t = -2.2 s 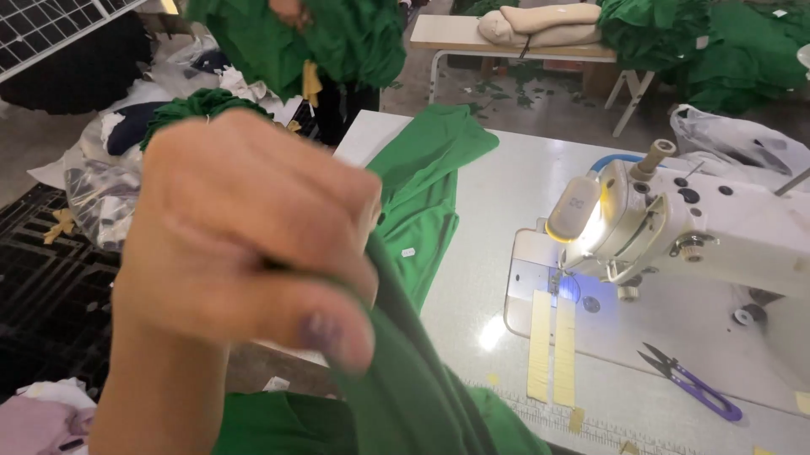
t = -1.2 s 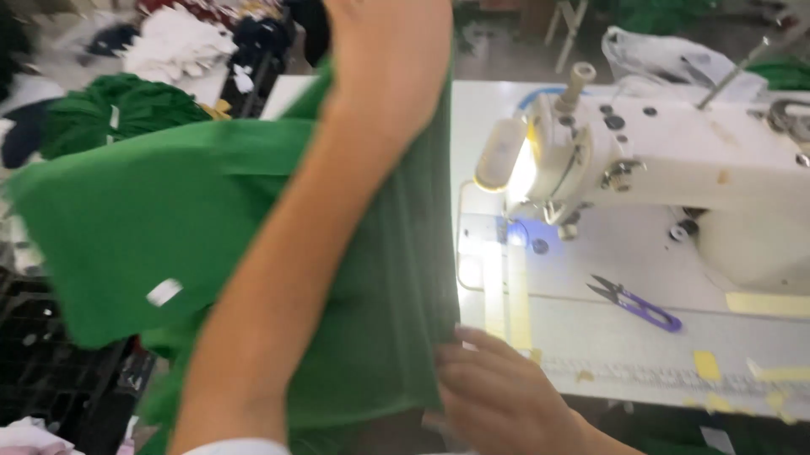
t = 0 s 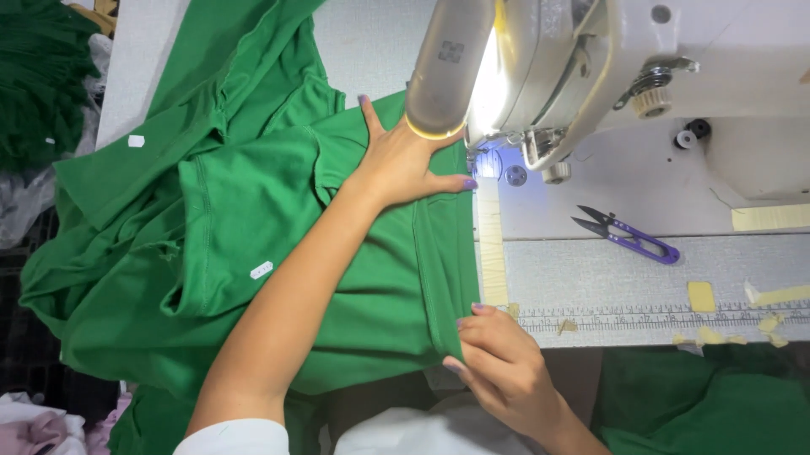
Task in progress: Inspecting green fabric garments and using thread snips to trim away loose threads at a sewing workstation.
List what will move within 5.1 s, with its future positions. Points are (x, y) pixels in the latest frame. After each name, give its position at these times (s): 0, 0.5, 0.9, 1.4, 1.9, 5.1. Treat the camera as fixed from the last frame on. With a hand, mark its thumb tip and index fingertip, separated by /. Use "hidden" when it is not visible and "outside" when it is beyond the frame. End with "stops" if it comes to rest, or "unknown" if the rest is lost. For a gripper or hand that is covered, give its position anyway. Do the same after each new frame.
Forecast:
green T-shirt with black neck label: (304, 259) (320, 262) (313, 271) (321, 263) (318, 266) (329, 261)
left hand: (472, 185)/(468, 125) (494, 187)/(478, 140) (473, 195)/(469, 149) (485, 186)/(467, 163) (481, 187)/(478, 134) (485, 224)/(483, 144)
right hand: (450, 361)/(459, 359) (476, 359)/(487, 364) (457, 394)/(472, 390) (461, 351)/(469, 351) (469, 351)/(473, 349) unknown

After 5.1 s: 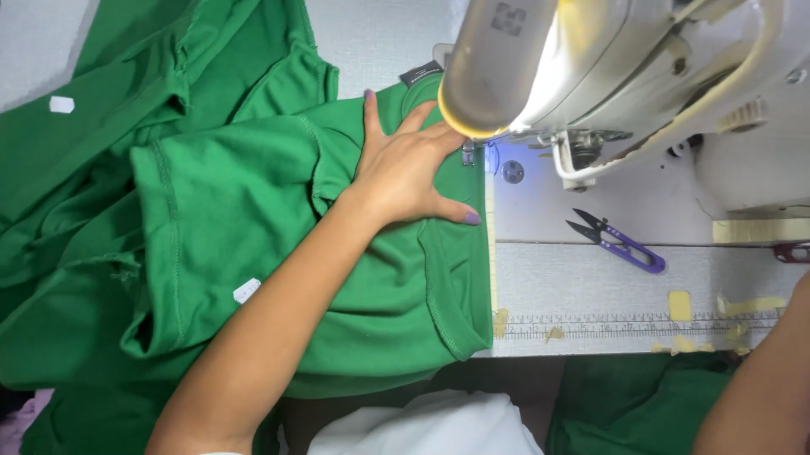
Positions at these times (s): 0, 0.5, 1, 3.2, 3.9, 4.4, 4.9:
green T-shirt with black neck label: (291, 253) (287, 253) (278, 254) (365, 205) (271, 240) stops
small dark red tool: (794, 253) (794, 253) (778, 248) hidden hidden hidden hidden
left hand: (470, 220)/(474, 132) (477, 223)/(471, 127) (477, 215)/(475, 116) (125, 212)/(127, 207) (427, 257)/(399, 258) (476, 224)/(489, 201) (483, 234)/(490, 199)

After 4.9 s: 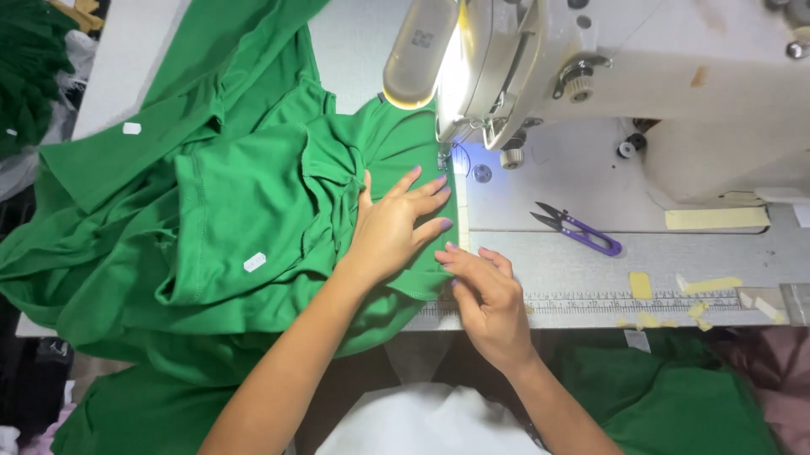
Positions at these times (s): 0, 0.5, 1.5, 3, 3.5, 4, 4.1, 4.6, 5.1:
green T-shirt with black neck label: (272, 240) (269, 244) (280, 242) (210, 196) (231, 210) (223, 213) (223, 201) (240, 183) (235, 187)
left hand: (446, 221)/(453, 194) (453, 233)/(440, 184) (449, 238)/(434, 174) (65, 20)/outside (428, 185)/(441, 162) (336, 138)/(333, 144) (344, 87)/(350, 83) (409, 191)/(408, 181) (414, 198)/(404, 200)
right hand: (452, 279)/(443, 277) (458, 289)/(447, 280) (448, 228)/(438, 217) (455, 246)/(438, 233) (451, 247)/(437, 230) (450, 249)/(438, 239) (452, 249)/(436, 233) (449, 245)/(439, 236) (448, 247)/(437, 241)

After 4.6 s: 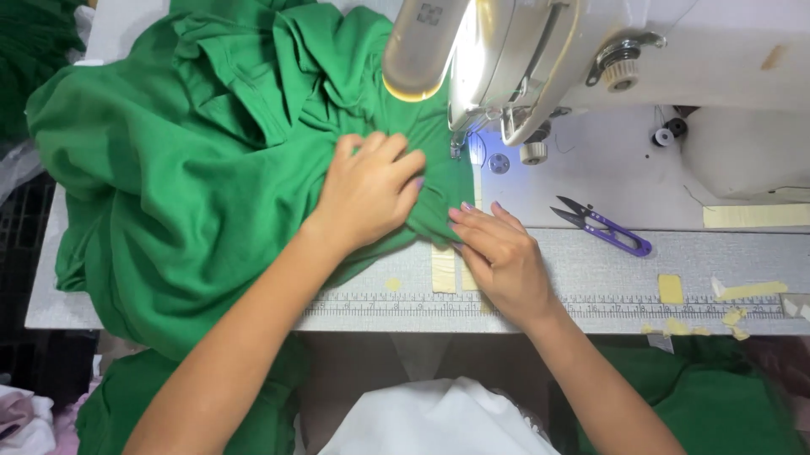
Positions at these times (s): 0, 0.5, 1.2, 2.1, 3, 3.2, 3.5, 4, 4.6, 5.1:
green T-shirt with black neck label: (240, 171) (234, 177) (231, 175) (241, 195) (250, 194) (253, 196) (254, 199) (262, 201) (243, 191) (213, 171)
left hand: (416, 182)/(415, 171) (421, 190)/(411, 191) (466, 204)/(464, 172) (464, 219)/(448, 164) (468, 214)/(451, 155) (468, 214)/(452, 155) (469, 216)/(449, 155) (471, 215)/(450, 155) (456, 190)/(441, 134) (368, 251)/(378, 225)
right hand: (458, 242)/(448, 232) (457, 243)/(445, 236) (457, 253)/(450, 248) (477, 214)/(452, 206) (483, 212)/(453, 197) (478, 210)/(453, 198) (479, 211)/(452, 198) (480, 210)/(451, 197) (462, 181)/(445, 168) (439, 256)/(437, 253)

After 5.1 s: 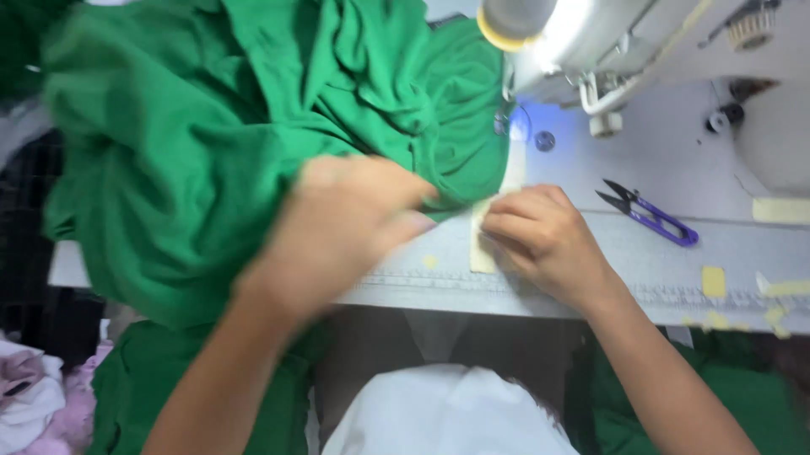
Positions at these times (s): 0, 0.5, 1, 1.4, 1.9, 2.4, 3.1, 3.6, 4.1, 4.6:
green T-shirt with black neck label: (266, 133) (266, 144) (342, 48) (319, 165) (329, 185) (319, 168) (308, 152) (341, 157) (315, 166) (321, 194)
left hand: (423, 224)/(430, 199) (64, 70)/(44, 92) outside (429, 181)/(445, 184) (443, 380)/(432, 408) (429, 136)/(430, 132) (451, 143)/(455, 138) (517, 354)/(525, 343) (465, 295)/(475, 287) (489, 206)/(485, 164)
right hand: (486, 235)/(485, 232) (470, 191)/(461, 200) (544, 222)/(528, 218) (494, 282)/(484, 272) (498, 278)/(473, 272) (507, 300)/(497, 299) (498, 301)/(493, 298) (481, 266)/(480, 269) (503, 241)/(470, 234) (510, 316)/(492, 307)

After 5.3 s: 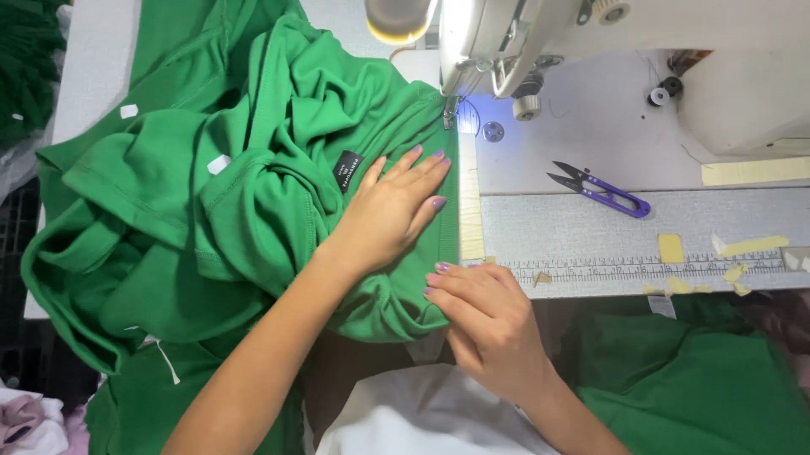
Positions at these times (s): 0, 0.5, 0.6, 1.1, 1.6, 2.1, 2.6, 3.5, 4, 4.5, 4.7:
green T-shirt with black neck label: (272, 196) (279, 189) (288, 199) (286, 209) (282, 209) (275, 208) (272, 208) (274, 184) (267, 202) (272, 204) (264, 213)
left hand: (439, 200)/(448, 165) (458, 210)/(452, 169) (468, 210)/(458, 169) (465, 217)/(455, 174) (466, 221)/(455, 179) (463, 226)/(445, 172) (462, 233)/(431, 156) (464, 176)/(422, 104) (417, 333)/(420, 330) (453, 215)/(456, 171) (467, 229)/(465, 179)
right hand: (458, 305)/(429, 299) (475, 309)/(447, 300) (491, 309)/(459, 300) (488, 313)/(461, 306) (493, 318)/(460, 307) (509, 302)/(454, 291) (472, 221)/(449, 214) (469, 170)/(445, 158) (467, 181)/(444, 167) (474, 318)/(450, 298) (481, 314)/(452, 300)

